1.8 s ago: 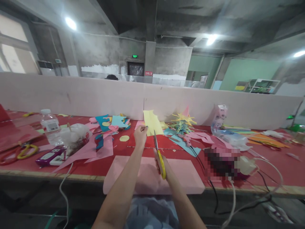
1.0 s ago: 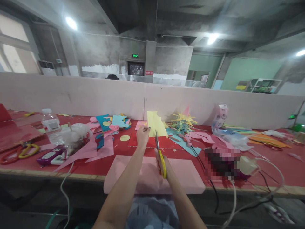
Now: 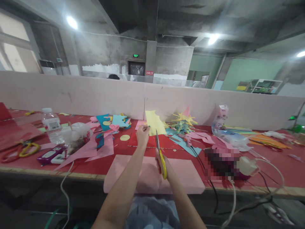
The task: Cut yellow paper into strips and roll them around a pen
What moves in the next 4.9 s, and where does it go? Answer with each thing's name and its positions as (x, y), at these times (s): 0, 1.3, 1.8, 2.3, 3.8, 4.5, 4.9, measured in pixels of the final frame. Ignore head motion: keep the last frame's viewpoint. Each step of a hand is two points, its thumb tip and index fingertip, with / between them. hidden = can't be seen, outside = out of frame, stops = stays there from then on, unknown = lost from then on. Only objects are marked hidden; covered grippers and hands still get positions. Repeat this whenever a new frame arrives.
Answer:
yellow paper sheet: (155, 123) (156, 125) (156, 125) (156, 127) (160, 134) stops
left hand: (149, 127)/(149, 127) (150, 129)/(150, 129) (150, 128)/(151, 128) (150, 129)/(150, 129) (153, 136)/(153, 136) stops

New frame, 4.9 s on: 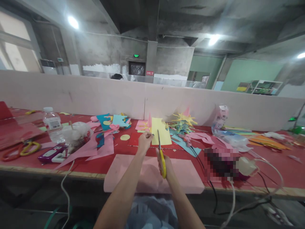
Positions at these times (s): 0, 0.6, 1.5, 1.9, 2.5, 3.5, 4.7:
yellow paper sheet: (161, 132) (160, 133) (164, 137) (164, 137) (163, 139) (167, 140) (169, 144)
left hand: (153, 136)/(153, 136) (152, 130)/(152, 132) (155, 132)/(155, 134) (155, 132)/(155, 134) (154, 131)/(153, 134) (156, 132)/(154, 135) (158, 136)/(155, 139)

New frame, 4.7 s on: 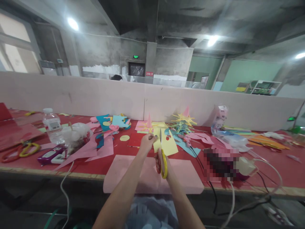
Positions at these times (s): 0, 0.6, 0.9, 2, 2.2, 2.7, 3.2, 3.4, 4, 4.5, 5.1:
yellow paper sheet: (168, 144) (168, 144) (167, 147) (159, 158) stops
yellow-handled scissors: (162, 156) (162, 157) (162, 157) (177, 155) (176, 152) (179, 157) stops
yellow paper strip: hidden hidden hidden (147, 147) (148, 146) (150, 144) (152, 145) (153, 148) (153, 149) (154, 148) (151, 144)
left hand: (157, 137)/(155, 139) (158, 137)/(154, 141) (156, 139)/(153, 142) (144, 143)/(143, 143) (145, 141)/(143, 142) (148, 142)/(143, 143) (146, 143)/(145, 145) (145, 146)/(144, 148) (144, 146)/(144, 146) (144, 146)/(143, 146) (140, 144)/(141, 145)
right hand: (159, 147)/(155, 158) (160, 147)/(156, 158) (159, 149)/(158, 159) (179, 152)/(181, 153) (176, 151)/(175, 149) (162, 145)/(160, 149) (160, 148)/(160, 147) (162, 147)/(163, 146) (163, 147)/(163, 147) (164, 146)/(165, 147) (166, 146)/(167, 145)

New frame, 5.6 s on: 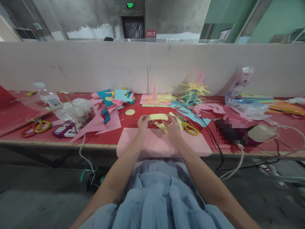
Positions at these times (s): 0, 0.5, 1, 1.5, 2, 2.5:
yellow paper sheet: (165, 128) (170, 124) (171, 124) (173, 127) stops
yellow paper strip: (158, 117) (157, 121) (160, 124) (160, 125) (162, 125) (163, 125)
left hand: (149, 114)/(149, 116) (160, 119)/(159, 118) (162, 126)/(162, 122) (162, 126)/(162, 124) (165, 129)/(165, 130) (165, 129)/(163, 130)
right hand: (165, 121)/(166, 115) (172, 116)/(168, 117) (178, 103)/(174, 107) (186, 112)/(186, 112) (181, 113)/(182, 113) (178, 109)/(178, 108)

